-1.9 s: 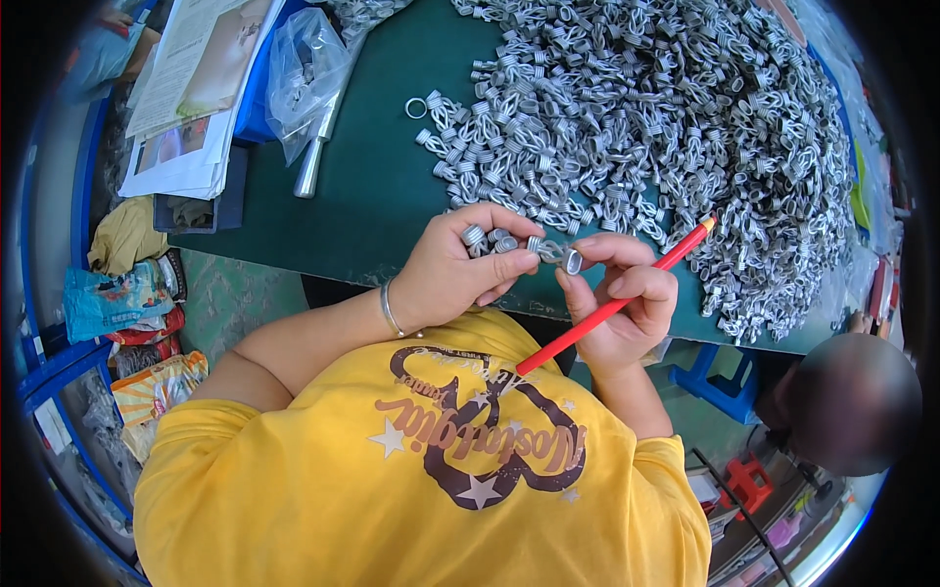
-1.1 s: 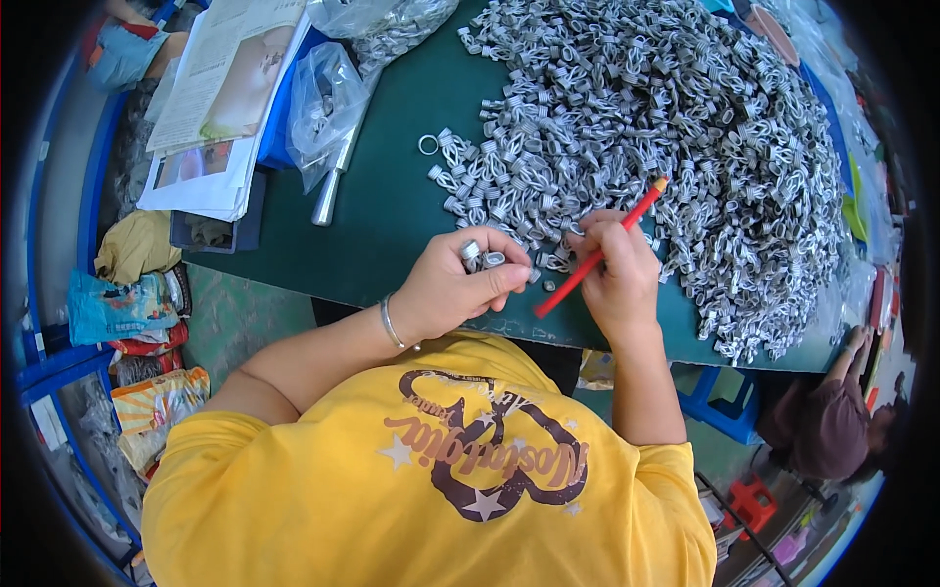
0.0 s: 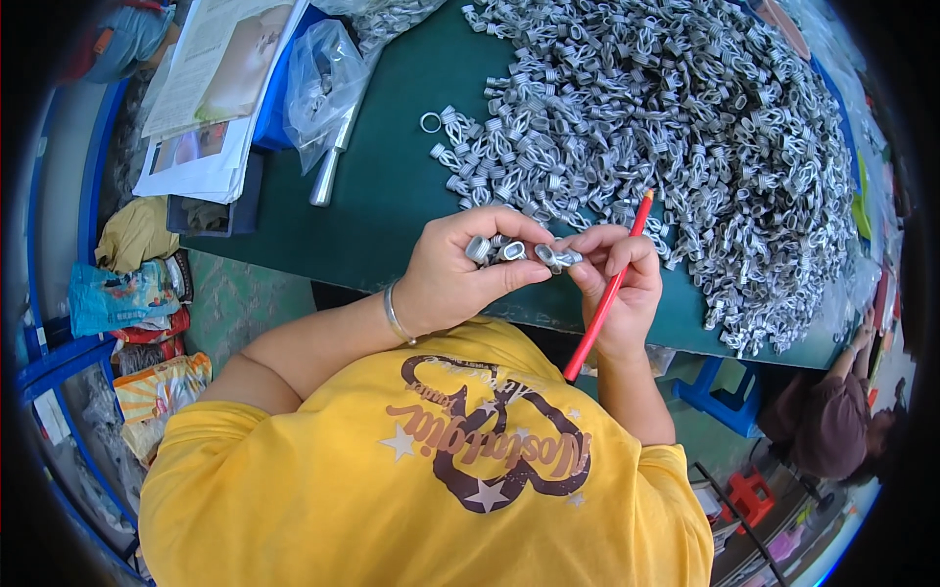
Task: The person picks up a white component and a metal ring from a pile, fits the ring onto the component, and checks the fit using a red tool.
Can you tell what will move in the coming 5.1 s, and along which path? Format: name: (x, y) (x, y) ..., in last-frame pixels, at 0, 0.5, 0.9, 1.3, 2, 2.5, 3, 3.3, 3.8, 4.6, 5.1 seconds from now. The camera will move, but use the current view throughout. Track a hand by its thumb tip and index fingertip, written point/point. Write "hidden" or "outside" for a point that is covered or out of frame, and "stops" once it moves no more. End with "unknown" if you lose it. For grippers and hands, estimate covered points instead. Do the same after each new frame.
red pencil: (611, 285) (623, 312) (603, 259) (614, 282) (618, 308) (607, 214) (631, 282) (608, 288) (620, 295) (607, 274) (607, 255)
silver openwork metal part: (557, 258) (565, 261) (500, 274) hidden hidden hidden hidden hidden hidden hidden hidden
silver openwork metal part: hidden hidden hidden (553, 236) (560, 257) hidden hidden hidden hidden hidden hidden
silver openwork metal part: hidden hidden hidden hidden hidden hidden (570, 230) (559, 251) (563, 243) (557, 234) (555, 230)
left hand: (538, 276)/(543, 241) (533, 266)/(542, 238) (501, 232)/(517, 236) (525, 238)/(525, 224) (533, 259)/(540, 236) (512, 246)/(511, 238) (537, 241)/(541, 213) (539, 264)/(542, 238) (531, 249)/(540, 229) (519, 232)/(531, 244) (527, 239)/(533, 244)
right hand: (574, 265)/(606, 265) (564, 285)/(621, 295) (573, 234)/(592, 247) (581, 247)/(609, 251) (558, 283)/(612, 295) (577, 198)/(596, 198) (607, 235)/(629, 242) (576, 261)/(605, 261) (565, 267)/(620, 278) (587, 227)/(616, 239) (564, 230)/(609, 231)

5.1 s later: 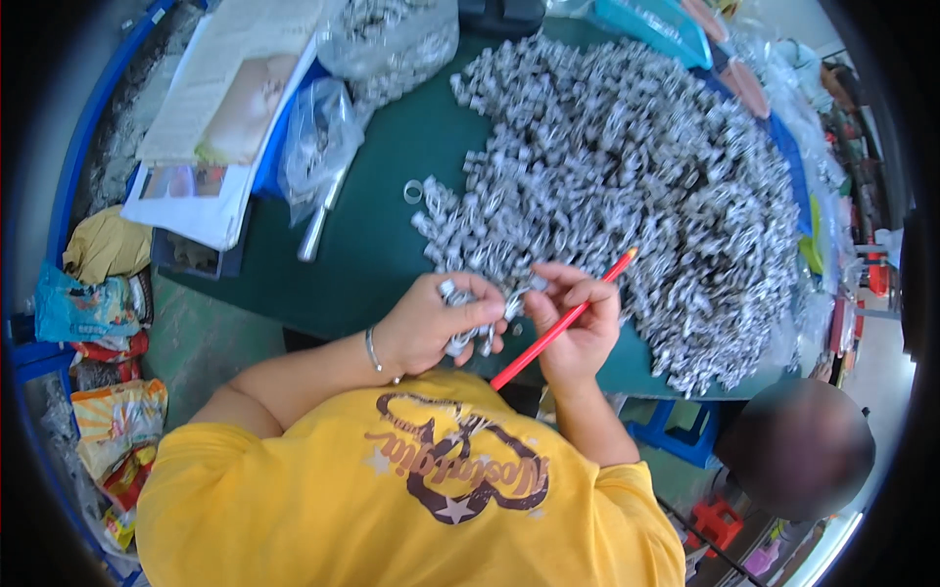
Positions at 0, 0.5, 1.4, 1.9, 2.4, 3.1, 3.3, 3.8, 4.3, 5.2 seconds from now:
red pencil: (566, 318) (717, 32) (683, 346) (635, 442) (666, 453) (568, 320) (555, 319) (544, 315) (557, 310) (559, 317)
bunch of silver metal parts: (464, 316) (439, 300) (580, 409) (616, 436) hidden hidden hidden hidden hidden hidden
silver openwork metal part: hidden hidden hidden (524, 307) (524, 307) (524, 296) (507, 289) (513, 292) stops
left hand: (498, 304)/(501, 307) (471, 289)/(474, 289) (574, 282)/(575, 283) (502, 259)/(508, 261) (501, 312)/(511, 288) (516, 303)/(521, 284) (508, 297)/(507, 276) (507, 304)/(508, 287) (499, 305)/(503, 280) (512, 309)/(512, 281)
right hand: (530, 297)/(569, 299) (705, 34)/(715, 39) (617, 244)/(606, 233) (637, 419)/(631, 416) (684, 429)/(679, 418) (533, 311)/(550, 292) (520, 312)/(534, 298) (534, 309)/(537, 304) (541, 301)/(552, 298) (538, 303)/(549, 299)

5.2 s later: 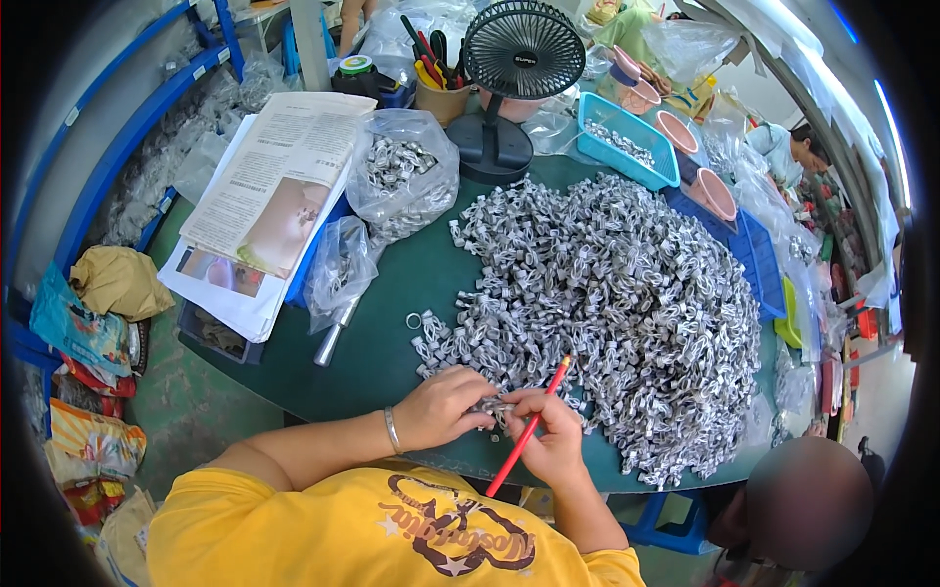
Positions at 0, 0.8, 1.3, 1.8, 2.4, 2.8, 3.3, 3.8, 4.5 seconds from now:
red pencil: (529, 426) (525, 424) (510, 426) (527, 424) (513, 429) (511, 434) (518, 425) (530, 442) (535, 457)
silver openwork metal part: (495, 406) (482, 401) (474, 407) (473, 400) hidden hidden hidden hidden hidden
silver openwork metal part: hidden hidden hidden hidden hidden hidden (479, 410) (480, 424) (494, 432)
left hand: (489, 419)/(489, 396) (472, 408)/(475, 393) (464, 416)/(467, 403) (456, 406)/(458, 392) (449, 416)/(453, 400) (451, 404)/(448, 396) (469, 412)/(471, 398) (466, 430)/(467, 412) (474, 437)/(483, 421)
right hand: (511, 415)/(520, 411) (503, 412)/(512, 407) (485, 418)/(504, 411) (510, 403)/(513, 400) (507, 426)/(507, 418) (487, 438)/(500, 423) (485, 421)/(503, 413) (503, 427)/(516, 419) (499, 446)/(541, 437)

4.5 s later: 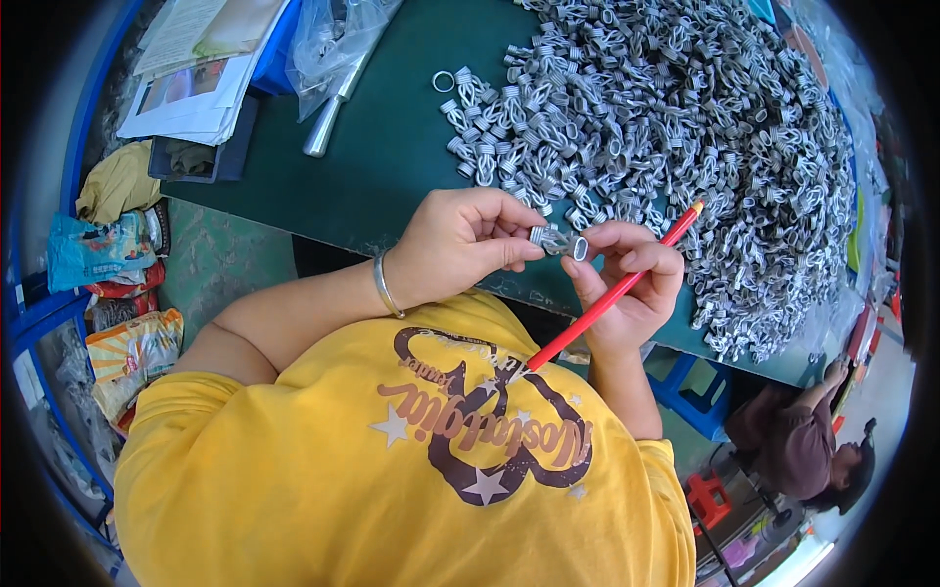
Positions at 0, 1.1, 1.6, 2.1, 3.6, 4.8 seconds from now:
red pencil: (614, 288) (630, 291) (592, 283) (619, 298) (605, 282) (599, 282)
left hand: (529, 248)/(541, 226) (542, 261)/(553, 226) (538, 257)/(550, 223) (534, 232)/(547, 214) (543, 252)/(556, 222) (529, 218)/(545, 217)
right hand: (565, 265)/(625, 258) (602, 246)/(627, 252) (562, 259)/(594, 261) (554, 272)/(621, 283) (580, 252)/(604, 251) (543, 257)/(595, 271)

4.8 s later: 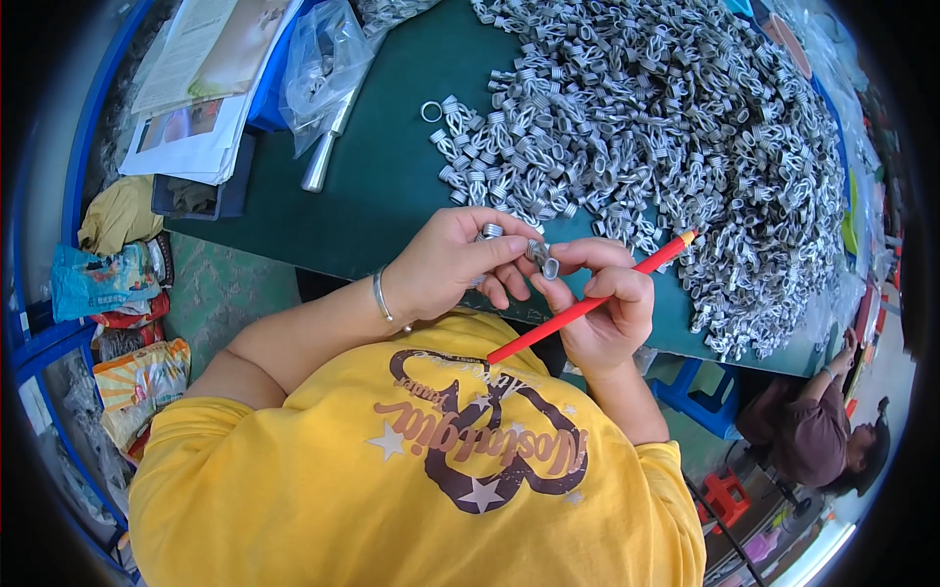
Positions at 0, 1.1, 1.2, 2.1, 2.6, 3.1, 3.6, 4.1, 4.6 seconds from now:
red pencil: (592, 298) (572, 271) (587, 284) (603, 303) (570, 273) (597, 290) (603, 291) (592, 288) (586, 289)
silver openwork metal part: hidden (523, 229) (532, 234) (546, 255) hidden hidden hidden hidden hidden
bunch of silver metal parts: (489, 242) (451, 222) (464, 234) (471, 238) (446, 212) (475, 245) stops
left hand: (521, 240)/(537, 238) (493, 237)/(493, 209) (504, 254)/(510, 212) (516, 261)/(518, 234) (483, 212)/(488, 211) (515, 265)/(524, 232) (509, 260)/(514, 234) stops
right hand: (536, 278)/(587, 287) (544, 253)/(568, 258) (555, 253)/(586, 256) (548, 279)/(613, 279) (550, 265)/(571, 262) (562, 264)/(593, 258) (578, 252)/(598, 253) (562, 260)/(593, 257) (552, 269)/(585, 265)

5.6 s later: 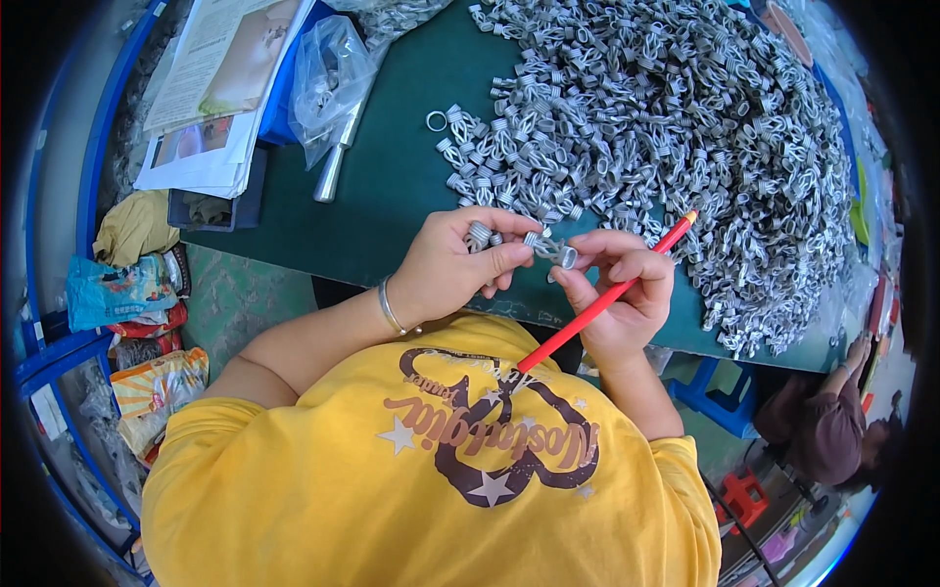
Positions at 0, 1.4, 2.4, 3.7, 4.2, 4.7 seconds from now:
red pencil: (608, 293) (585, 285) (592, 286) (570, 271) (595, 285) (604, 288)
silver openwork metal part: hidden (524, 258) (535, 241) hidden hidden hidden
silver openwork metal part: hidden hidden hidden (509, 241) (534, 251) (546, 246)
bunch of silver metal parts: (482, 238) (468, 248) (460, 235) (430, 209) (477, 238) (478, 235)
left hand: (522, 252)/(533, 231) (509, 270)/(515, 237) (503, 243)/(506, 229) (470, 210)/(472, 198) (514, 257)/(518, 230) (518, 255)/(523, 229)
right hand: (555, 274)/(610, 270) (551, 263)/(578, 255) (540, 262)/(597, 263) (535, 253)/(558, 253) (566, 252)/(595, 253) (551, 265)/(611, 264)

